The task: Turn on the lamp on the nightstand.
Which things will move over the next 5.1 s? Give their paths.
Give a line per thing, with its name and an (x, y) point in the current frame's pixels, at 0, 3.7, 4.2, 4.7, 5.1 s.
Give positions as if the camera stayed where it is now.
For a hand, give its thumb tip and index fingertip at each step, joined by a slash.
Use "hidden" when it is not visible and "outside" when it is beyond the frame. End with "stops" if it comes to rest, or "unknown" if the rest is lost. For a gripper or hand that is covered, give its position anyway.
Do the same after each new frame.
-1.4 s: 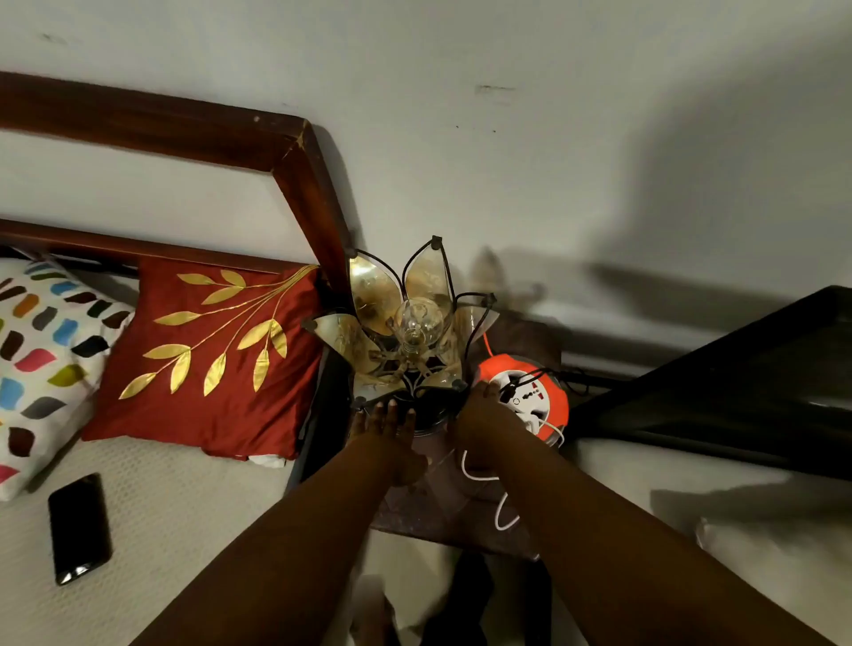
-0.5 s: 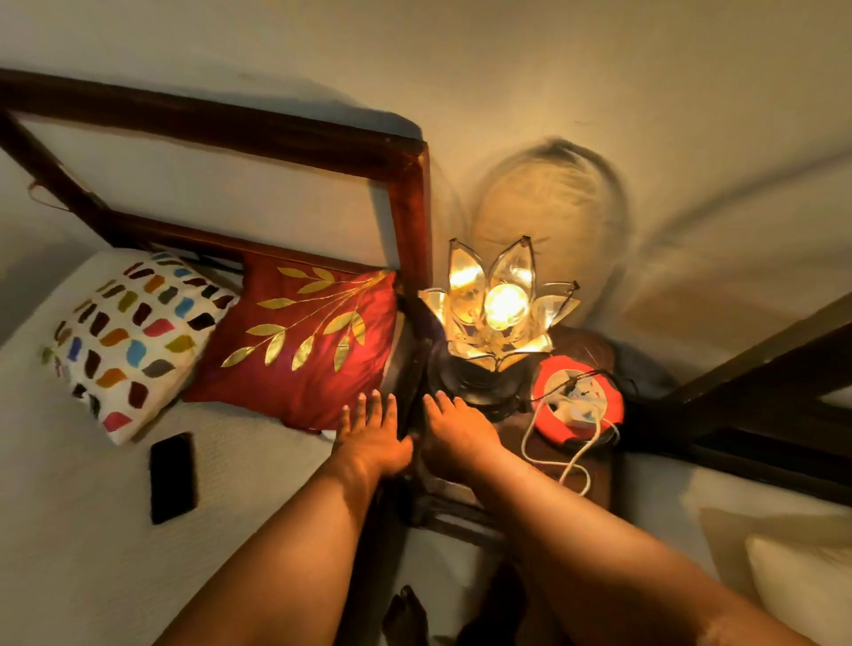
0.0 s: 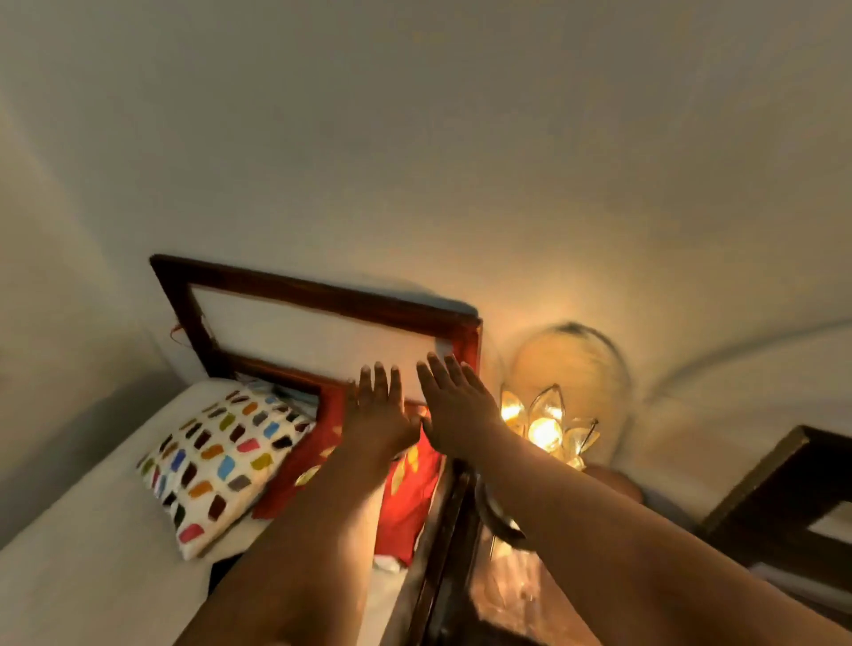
left hand: (424, 404)/(391, 359) outside (601, 364)/(593, 320) (527, 423)/(511, 378) (495, 537)/(463, 479)
right hand: (419, 408)/(420, 356) outside (630, 351)/(665, 325) (541, 415)/(565, 375) (530, 515)/(545, 455)

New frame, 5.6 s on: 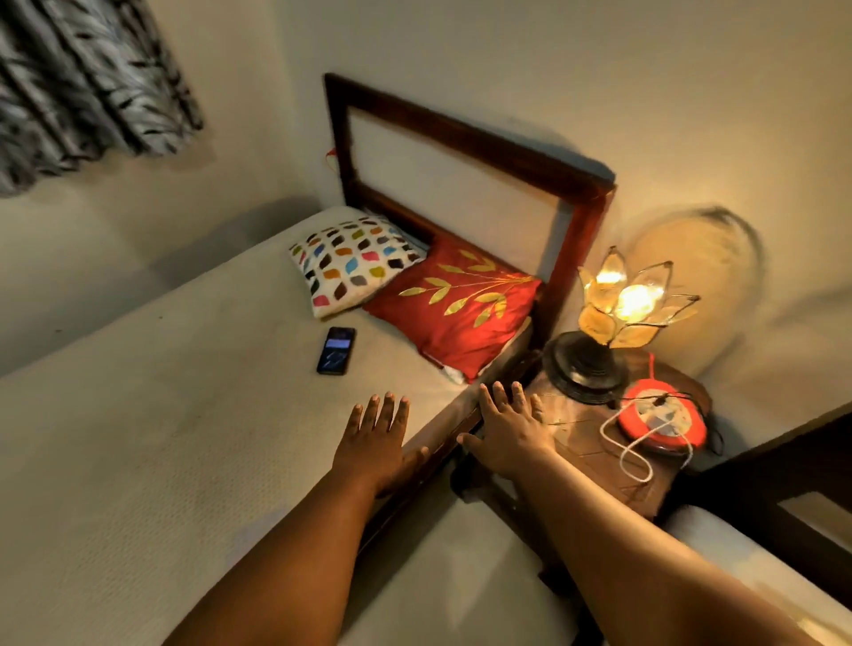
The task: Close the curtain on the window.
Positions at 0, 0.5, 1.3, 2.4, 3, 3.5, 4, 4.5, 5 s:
left hand: (422, 443)/(401, 393) (146, 642)/(115, 583) outside unknown
right hand: (458, 430)/(481, 378) (209, 603)/(226, 517) outside unknown

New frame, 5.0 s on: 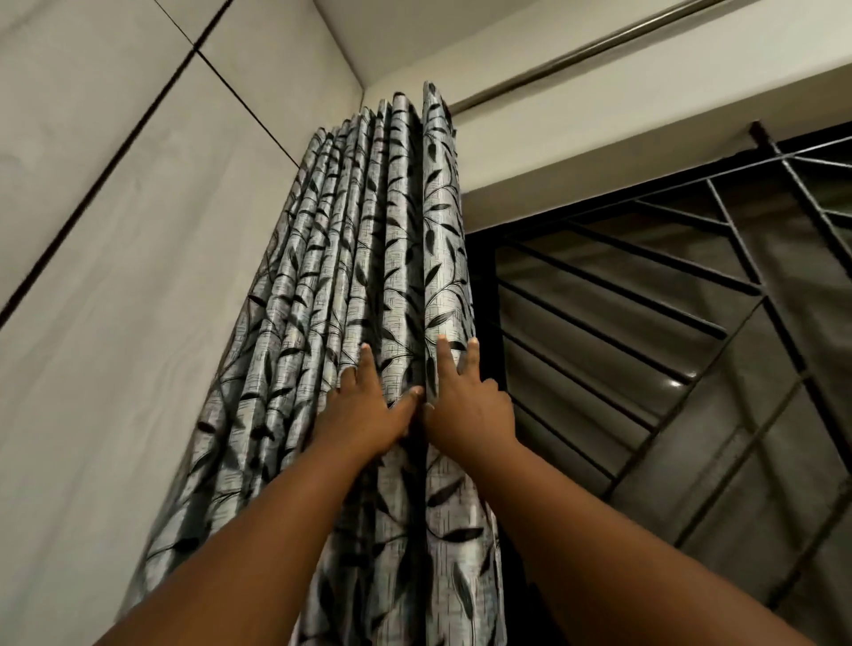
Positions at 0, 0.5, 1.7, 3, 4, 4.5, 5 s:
grey leaf-patterned curtain panel: (419, 326) (490, 360) outside outside (579, 294) stops
grey leaf-patterned curtain panel: (273, 346) (273, 346) (273, 346) (273, 346) (273, 346) (327, 378) (307, 391)
left hand: (422, 387)/(364, 341) (489, 335)/(460, 327) outside outside (368, 390)/(343, 347) (314, 426)/(278, 392) (338, 388)/(325, 382)
right hand: (422, 393)/(444, 333) (618, 351)/(584, 314) outside outside (376, 389)/(405, 350) (318, 427)/(342, 366) (419, 387)/(416, 381)

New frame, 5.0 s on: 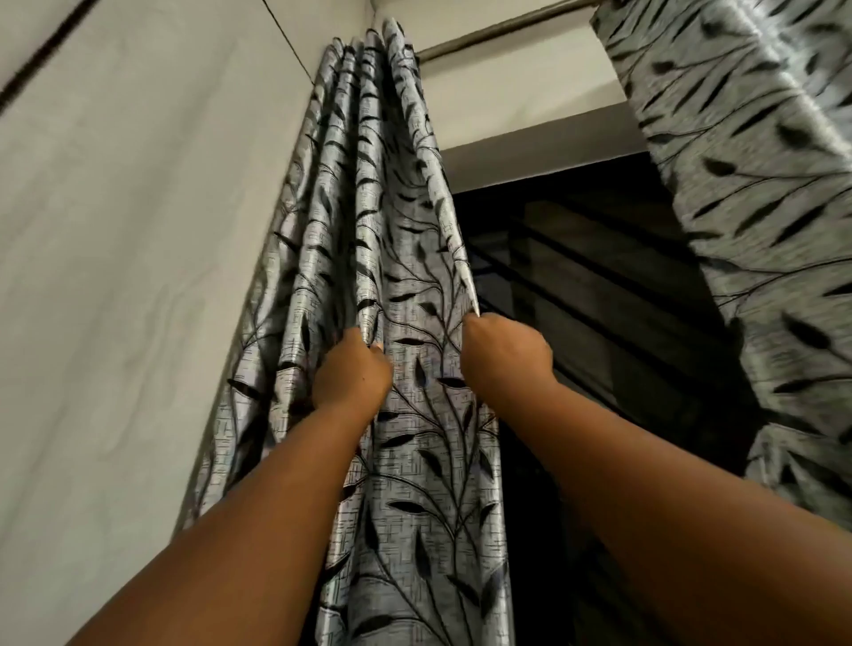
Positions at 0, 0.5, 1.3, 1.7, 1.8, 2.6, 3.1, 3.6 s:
grey leaf-patterned curtain panel: (379, 333) (478, 295) (670, 254) (670, 254) (670, 254) hidden hidden hidden
left hand: (379, 342)/(359, 335) (601, 266)/(600, 278) outside/(813, 181) outside outside unknown
right hand: (484, 344)/(476, 337) outside/(838, 169) outside outside outside unknown

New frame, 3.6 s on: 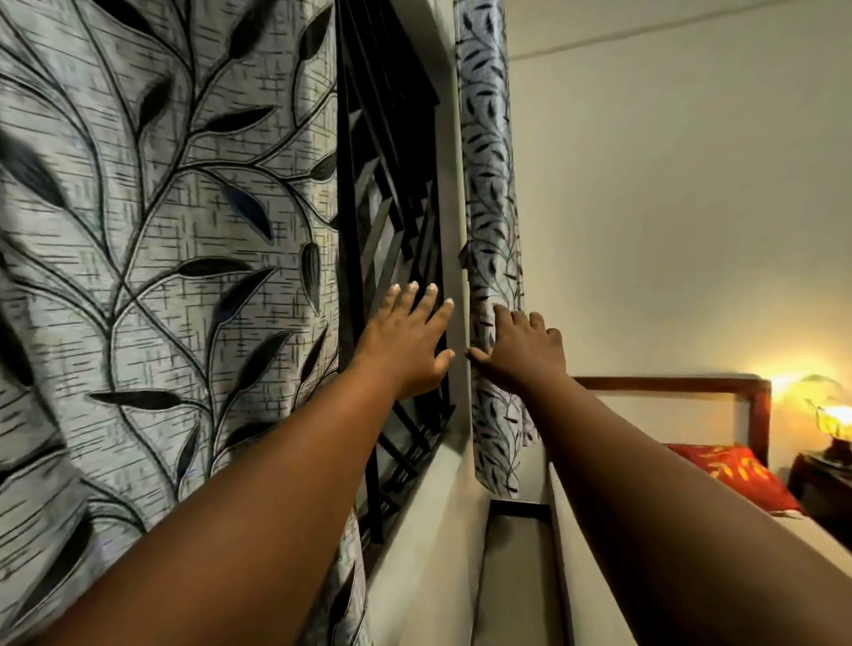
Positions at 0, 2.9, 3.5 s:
grey leaf-patterned curtain panel: (490, 246) outside (417, 130)
grey leaf-patterned curtain panel: (520, 280) (520, 280) (509, 177)
left hand: (453, 345)/(451, 288) outside (494, 180)/(497, 140)
right hand: (466, 347)/(500, 303) outside (497, 189)/(508, 182)

